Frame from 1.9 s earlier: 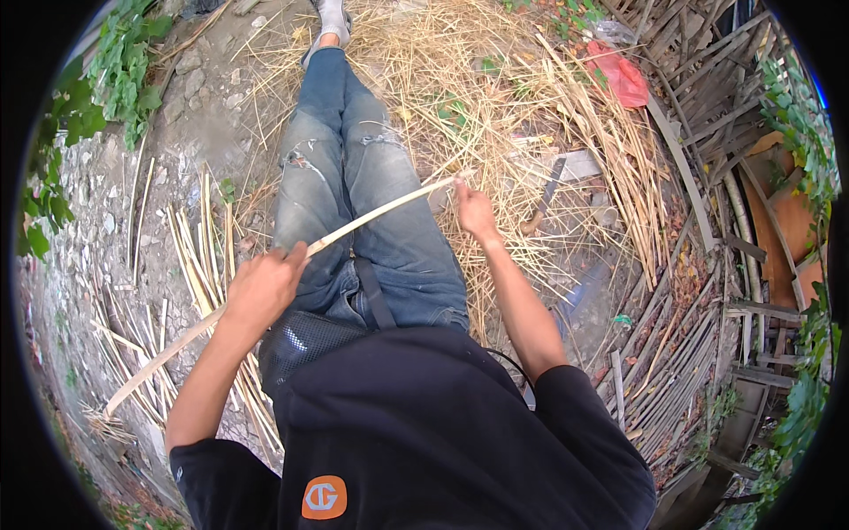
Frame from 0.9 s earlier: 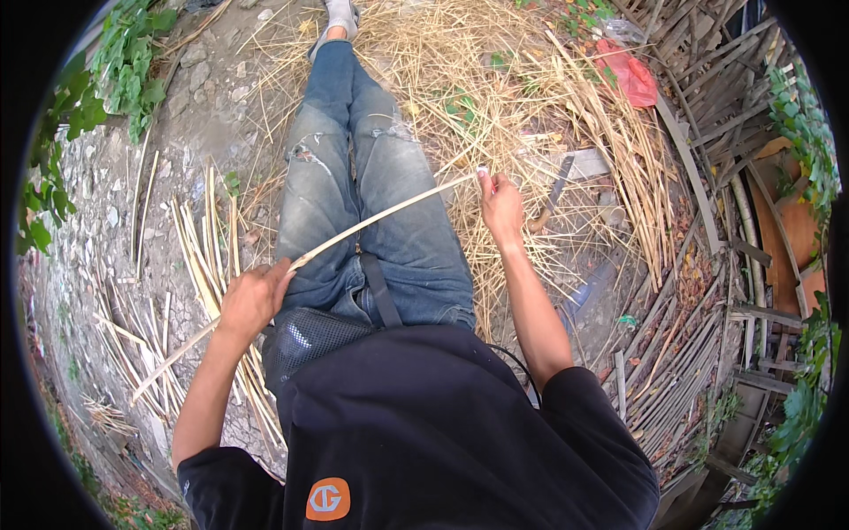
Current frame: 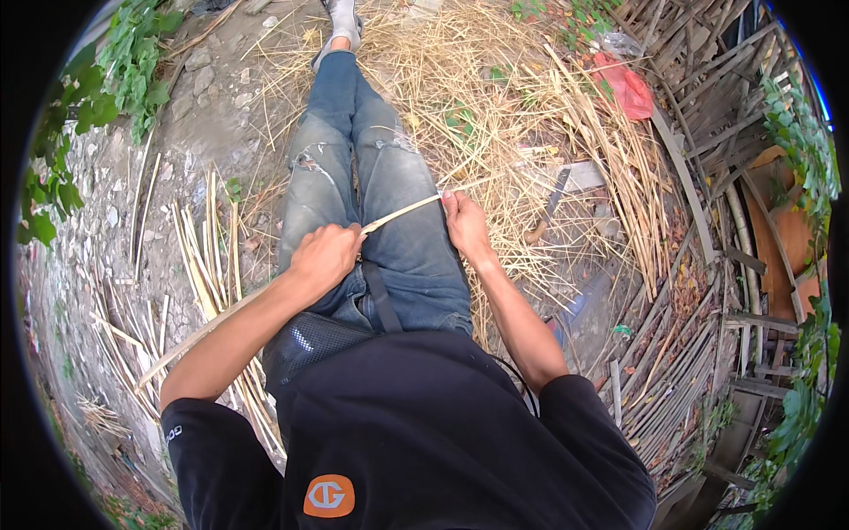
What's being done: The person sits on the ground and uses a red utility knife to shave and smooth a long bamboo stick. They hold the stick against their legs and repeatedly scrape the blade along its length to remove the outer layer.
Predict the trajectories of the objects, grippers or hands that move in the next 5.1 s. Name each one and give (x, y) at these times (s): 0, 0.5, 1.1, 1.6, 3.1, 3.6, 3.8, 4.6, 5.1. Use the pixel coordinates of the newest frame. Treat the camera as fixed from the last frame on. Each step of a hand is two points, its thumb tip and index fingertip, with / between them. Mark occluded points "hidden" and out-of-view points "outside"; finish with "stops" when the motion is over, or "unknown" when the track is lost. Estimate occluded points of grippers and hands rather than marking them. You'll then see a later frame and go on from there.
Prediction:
long bamboo stick: (361, 232) (374, 228) (404, 213) (408, 211) (415, 201) (414, 198) (416, 202) (417, 195) (389, 148)
red utility knife: (448, 205) (445, 208) (435, 209) (447, 225) (467, 188) (439, 196) (440, 203) (452, 210) (464, 184)
left hand: (361, 238)/(351, 240) (373, 234)/(363, 239) (406, 216)/(391, 227) (408, 215)/(393, 225) (410, 209)/(411, 208) (408, 206)/(409, 204) (410, 211)/(408, 215) (417, 200)/(422, 184) (384, 162)/(380, 146)
right hand: (448, 193)/(448, 205) (448, 195)/(445, 206) (432, 201)/(431, 212) (441, 197)/(439, 219) (469, 176)/(463, 194) (443, 185)/(440, 196) (438, 193)/(433, 208) (419, 211)/(425, 211) (422, 176)/(432, 162)

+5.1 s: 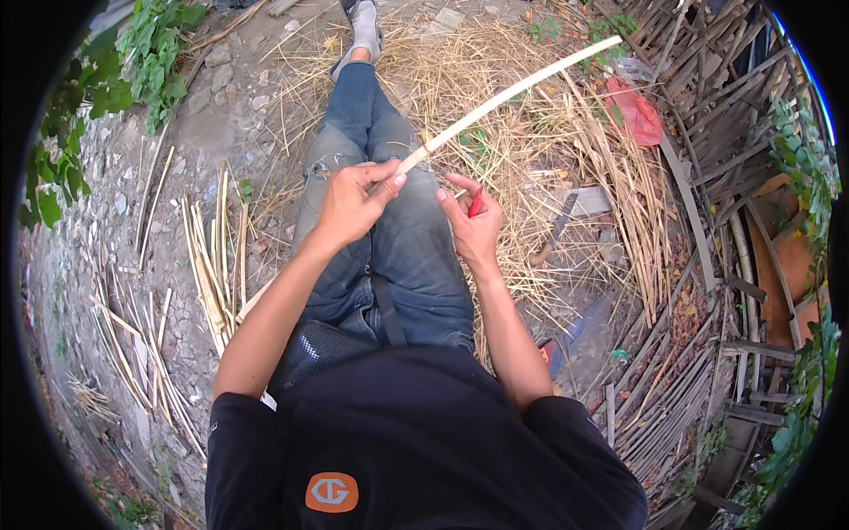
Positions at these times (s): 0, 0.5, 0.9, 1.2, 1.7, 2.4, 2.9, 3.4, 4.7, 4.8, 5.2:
long bamboo stick: (405, 166) (422, 165) (404, 118) (239, 78) (251, 23) (301, 8) (373, 151) (416, 203) (398, 211) (387, 225) (362, 233)
red utility knife: (475, 205) (470, 197) (441, 221) (408, 287) (592, 232) (599, 265) (493, 202) (499, 200) (414, 223) (464, 187) (548, 162)
left hand: (399, 179)/(396, 163) (410, 179)/(407, 161) (385, 126)/(388, 118) (223, 16)/(233, 13) unknown
right hand: (435, 195)/(445, 181) (437, 166)/(439, 169) (400, 187)/(407, 186) (371, 267)/(380, 273) (620, 211)/(613, 214) (636, 230)/(615, 228) (511, 149)/(494, 155) (495, 157)/(486, 163) (415, 213)/(430, 223) (459, 185)/(461, 202) (536, 149)/(533, 169)

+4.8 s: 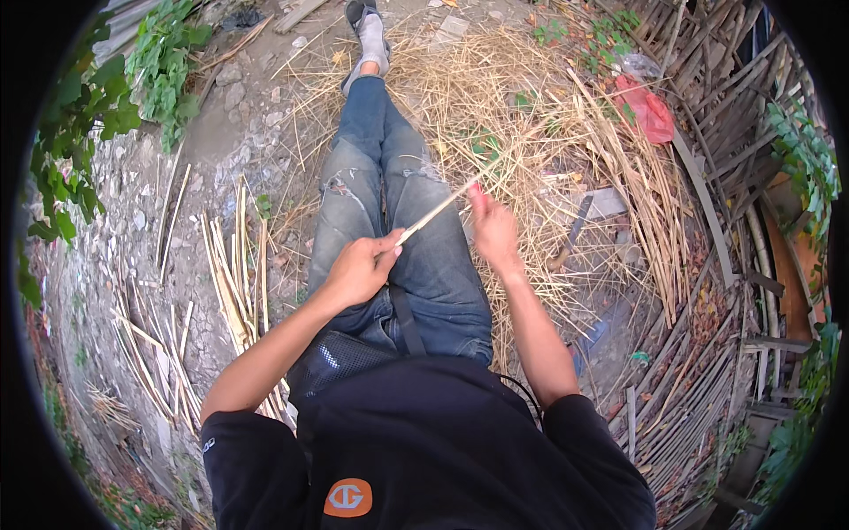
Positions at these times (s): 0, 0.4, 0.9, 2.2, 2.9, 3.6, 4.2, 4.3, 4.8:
long bamboo stick: (405, 236) (380, 245) (359, 248) (340, 258) (286, 135) (450, 96) (417, 91) (416, 94) (470, 104)
red utility knife: (479, 196) (560, 168) (585, 145) (514, 237) (533, 286) stops
dark machete with wooden handle: hidden hidden hidden hidden (577, 232) (616, 208) (496, 266) (493, 260) (563, 201)
left hand: (395, 254)/(400, 236) (358, 272)/(367, 249) (317, 287)/(332, 257) (284, 286)/(286, 279) (382, 170)/(357, 166) (450, 105)/(450, 96) (422, 109)/(421, 89) (420, 111)/(414, 88) (468, 109)/(465, 87)
right hand: (473, 195)/(477, 211) (548, 155)/(547, 175) (579, 135)/(585, 143) (512, 214)/(512, 239) (553, 258)/(575, 257) (626, 233)/(635, 224) (492, 296)/(499, 278) (492, 292)/(495, 280) (526, 259)/(524, 249)

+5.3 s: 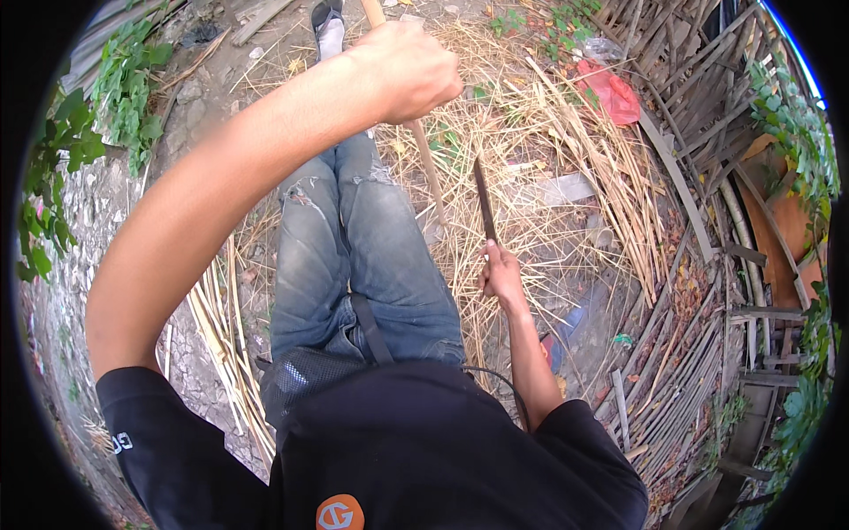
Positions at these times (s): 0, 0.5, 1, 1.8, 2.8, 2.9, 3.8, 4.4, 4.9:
long bamboo stick: (409, 106) (407, 106) (413, 108) (414, 111) (434, 112) (432, 109) (393, 107) (379, 102) (391, 96)
dark machete with wooden handle: (487, 215) (468, 235) (464, 245) (532, 180) (488, 222) (459, 243) (467, 249) (479, 222) (469, 231)
left hand: (412, 106)/(407, 92) (413, 104)/(404, 96) (415, 105)/(404, 96) (408, 124)/(412, 102) (424, 118)/(425, 96) (422, 119)/(423, 96) (378, 100)/(371, 73) (382, 102)/(381, 74) (379, 103)/(383, 72)
right hand: (490, 242)/(482, 257) (475, 253)/(466, 269) (474, 261)/(464, 277) (534, 230)/(504, 235) (478, 260)/(463, 264) (474, 262)/(462, 271) (481, 262)/(465, 285) (497, 250)/(479, 268) (479, 247)/(464, 268)

